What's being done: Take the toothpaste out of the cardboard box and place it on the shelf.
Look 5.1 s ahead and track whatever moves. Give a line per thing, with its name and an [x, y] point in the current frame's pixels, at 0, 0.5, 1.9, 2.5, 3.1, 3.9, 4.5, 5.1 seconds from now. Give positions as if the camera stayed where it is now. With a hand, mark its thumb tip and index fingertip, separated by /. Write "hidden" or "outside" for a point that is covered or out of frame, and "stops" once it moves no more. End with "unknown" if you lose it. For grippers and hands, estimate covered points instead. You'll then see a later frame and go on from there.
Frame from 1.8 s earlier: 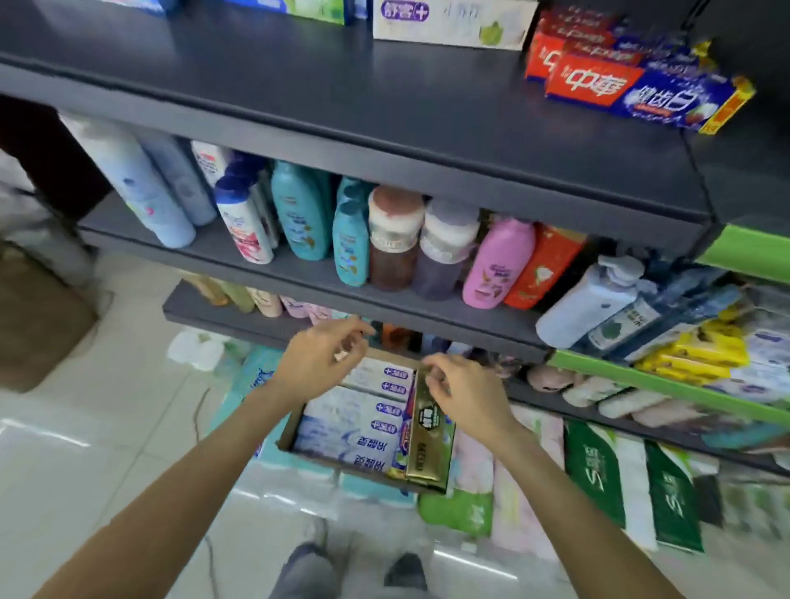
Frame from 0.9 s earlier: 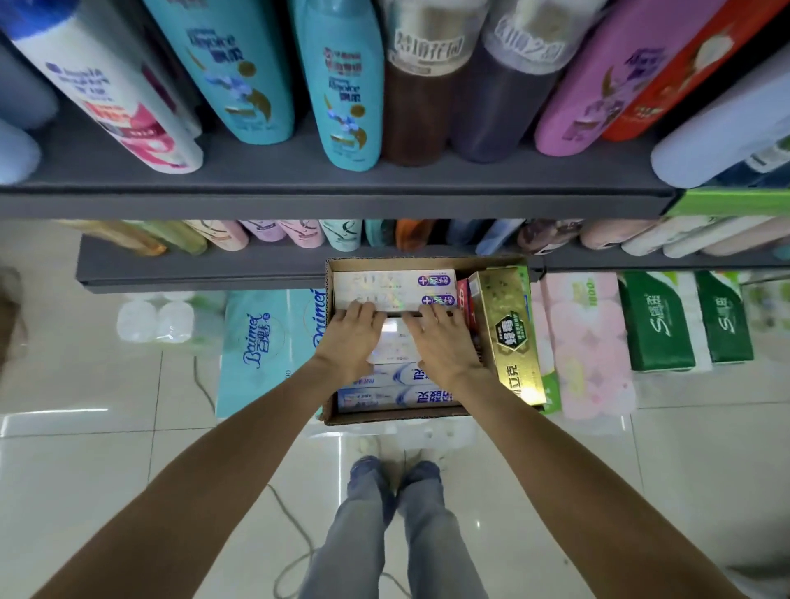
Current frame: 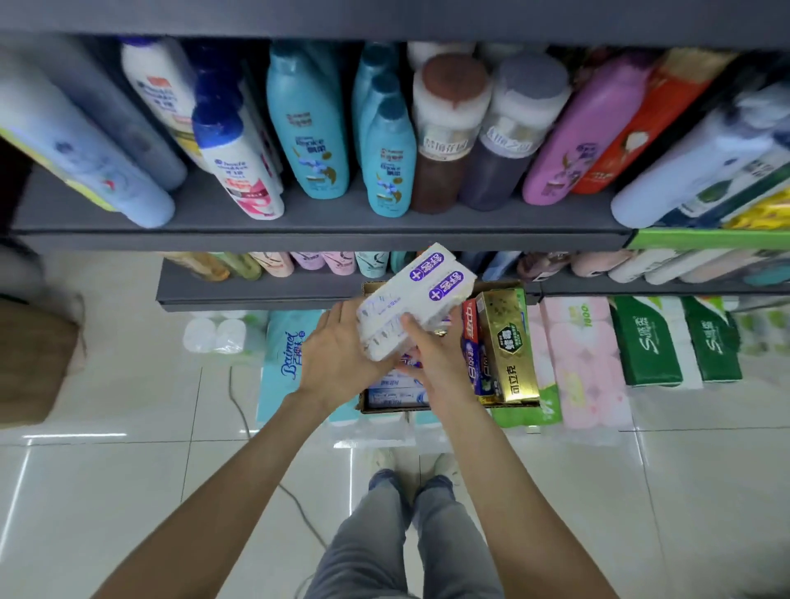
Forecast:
white toothpaste box with purple logo: [402, 289] [427, 285] outside outside outside outside hidden hidden
white toothpaste box with purple logo: [421, 310] [459, 299] outside outside outside stops
left hand: [400, 349]/[362, 305] [466, 402]/[410, 313] outside outside outside outside [443, 311]/[445, 293] [415, 335]/[409, 301]
right hand: [402, 318]/[439, 300] [428, 326]/[471, 268] outside outside outside outside [519, 324]/[512, 305] [484, 347]/[500, 306]

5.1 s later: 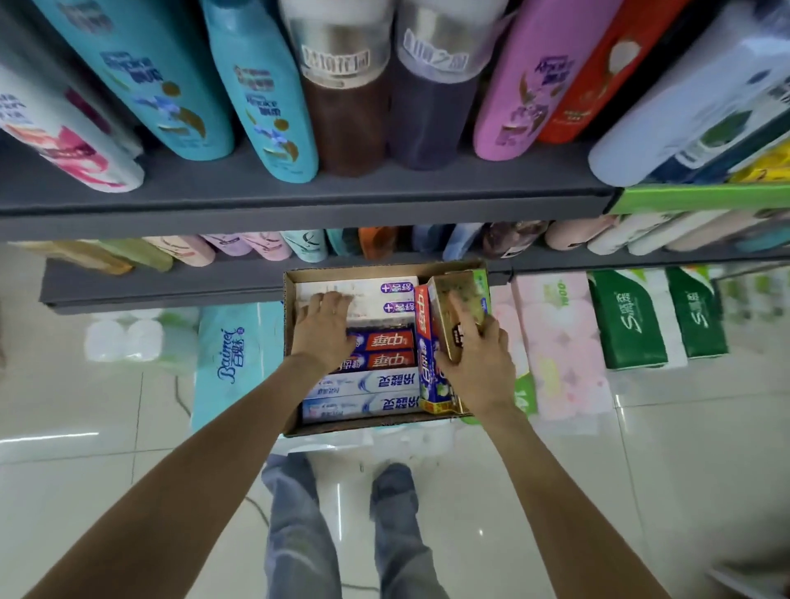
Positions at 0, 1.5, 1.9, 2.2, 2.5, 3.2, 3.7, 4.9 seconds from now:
pair of red and blue toothpaste boxes: [430, 350] [409, 344] [412, 309] [519, 193] outside outside outside outside
gold toothpaste box: [460, 331] [559, 387] [621, 403] outside hidden hidden hidden hidden
left hand: [357, 332]/[349, 291] [425, 350]/[415, 345] [440, 356]/[400, 307] [634, 281]/[559, 158] unknown
right hand: [436, 347]/[455, 294] [552, 375]/[568, 349] [619, 396]/[637, 359] outside unknown

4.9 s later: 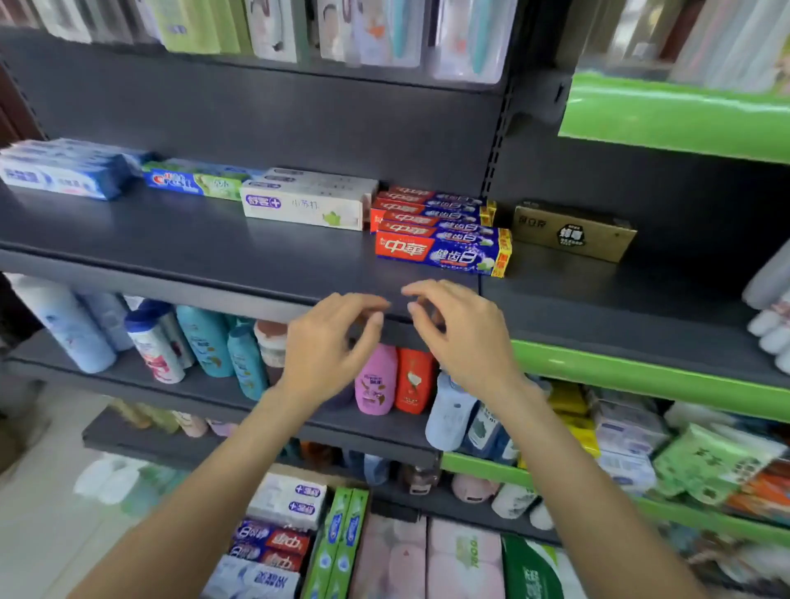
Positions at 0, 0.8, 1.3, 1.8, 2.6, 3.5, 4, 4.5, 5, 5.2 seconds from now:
white and blue toothpaste box: [255, 573] [255, 573] [252, 571] [241, 502] [151, 509] outside outside outside outside outside
white and blue toothpaste box: [247, 592] [247, 592] [242, 592] [251, 513] [239, 507] [66, 221] outside outside stops
left hand: [379, 308]/[384, 301] [231, 589]/[251, 541] outside/[263, 544] [252, 531]/[240, 503] [169, 513]/[163, 495] outside outside outside outside outside
right hand: [415, 304]/[406, 292] [268, 589]/[275, 552] outside/[267, 543] [252, 532]/[278, 511] [237, 529]/[243, 505] [120, 241]/[125, 208] [13, 182]/[16, 159] outside/[20, 117] outside [23, 186]/[11, 171]

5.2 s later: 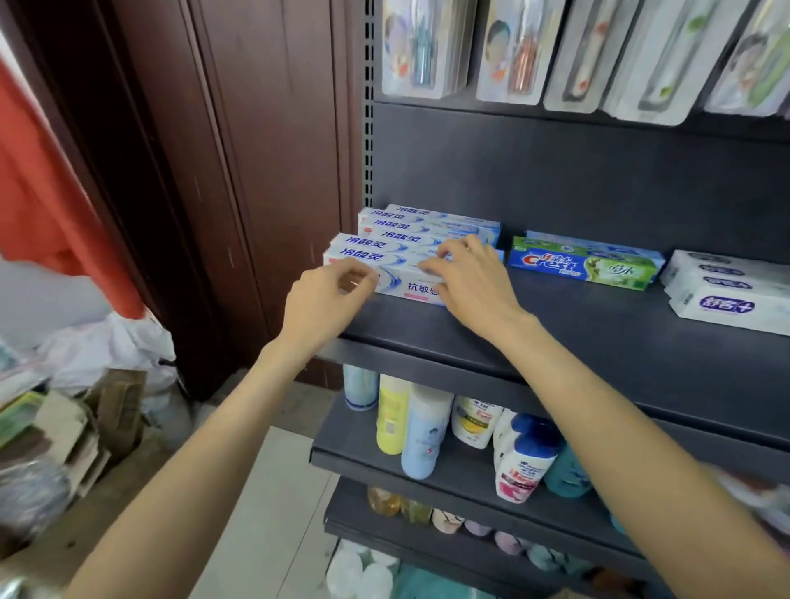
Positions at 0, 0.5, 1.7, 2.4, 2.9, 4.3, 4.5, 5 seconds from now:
green and blue Crest toothpaste box: hidden hidden outside outside outside [608, 364] [582, 322] [601, 281]
green and blue Crest toothpaste box: hidden hidden outside outside outside [788, 347] [659, 284] [623, 277]
left hand: [374, 271]/[374, 279] [615, 543]/[609, 534] outside outside outside [622, 339]/[578, 319] [594, 296]/[575, 288] [623, 258]/[602, 247]
right hand: [444, 277]/[423, 258] outside/[661, 591] outside outside outside outside [699, 284]/[728, 267] [652, 244]/[656, 216]

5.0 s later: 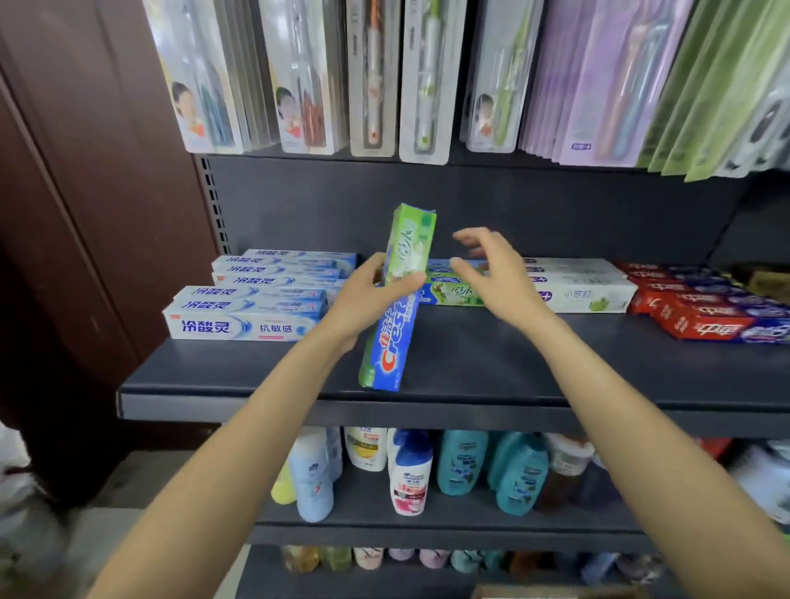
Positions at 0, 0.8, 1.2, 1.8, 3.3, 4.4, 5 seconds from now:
green and blue Crest toothpaste box: [397, 298] [439, 301] stops
blue Crest toothpaste box: outside outside outside outside outside [373, 415] [342, 322]
blue Crest toothpaste box: outside outside outside outside outside [504, 351] [469, 300]
left hand: [425, 274]/[413, 267] [422, 300]/[428, 275] [599, 475]/[597, 472] outside outside [382, 391]/[378, 390] [366, 314]/[351, 295]
right hand: [455, 258]/[455, 236] [494, 308]/[485, 282] [649, 508]/[625, 496] outside outside [499, 353]/[501, 346] [494, 295]/[522, 264]

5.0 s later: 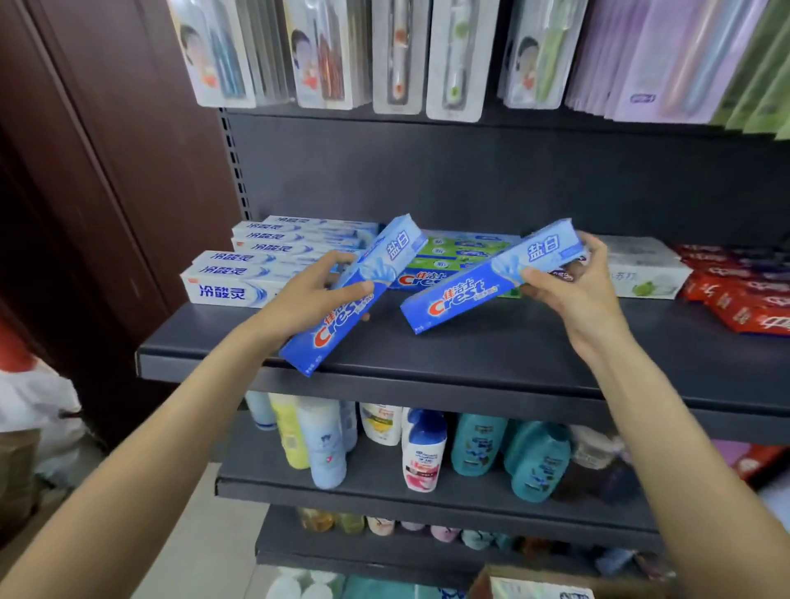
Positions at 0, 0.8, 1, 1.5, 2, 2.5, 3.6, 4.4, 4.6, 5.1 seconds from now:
blue Crest toothpaste box: [354, 294] [458, 306] [464, 310] [450, 305] [470, 311] hidden hidden hidden hidden hidden
blue Crest toothpaste box: [494, 277] [481, 280] [489, 281] [453, 278] [473, 288] hidden hidden hidden hidden hidden
left hand: [380, 286]/[367, 266] [472, 314]/[480, 282] [469, 305]/[477, 281] [393, 301]/[403, 277] [531, 406]/[532, 399] outside outside outside outside outside
right hand: [523, 272]/[558, 238] [510, 312]/[507, 277] [514, 311]/[514, 289] [507, 306]/[501, 287] [618, 429]/[597, 415] outside outside outside outside outside

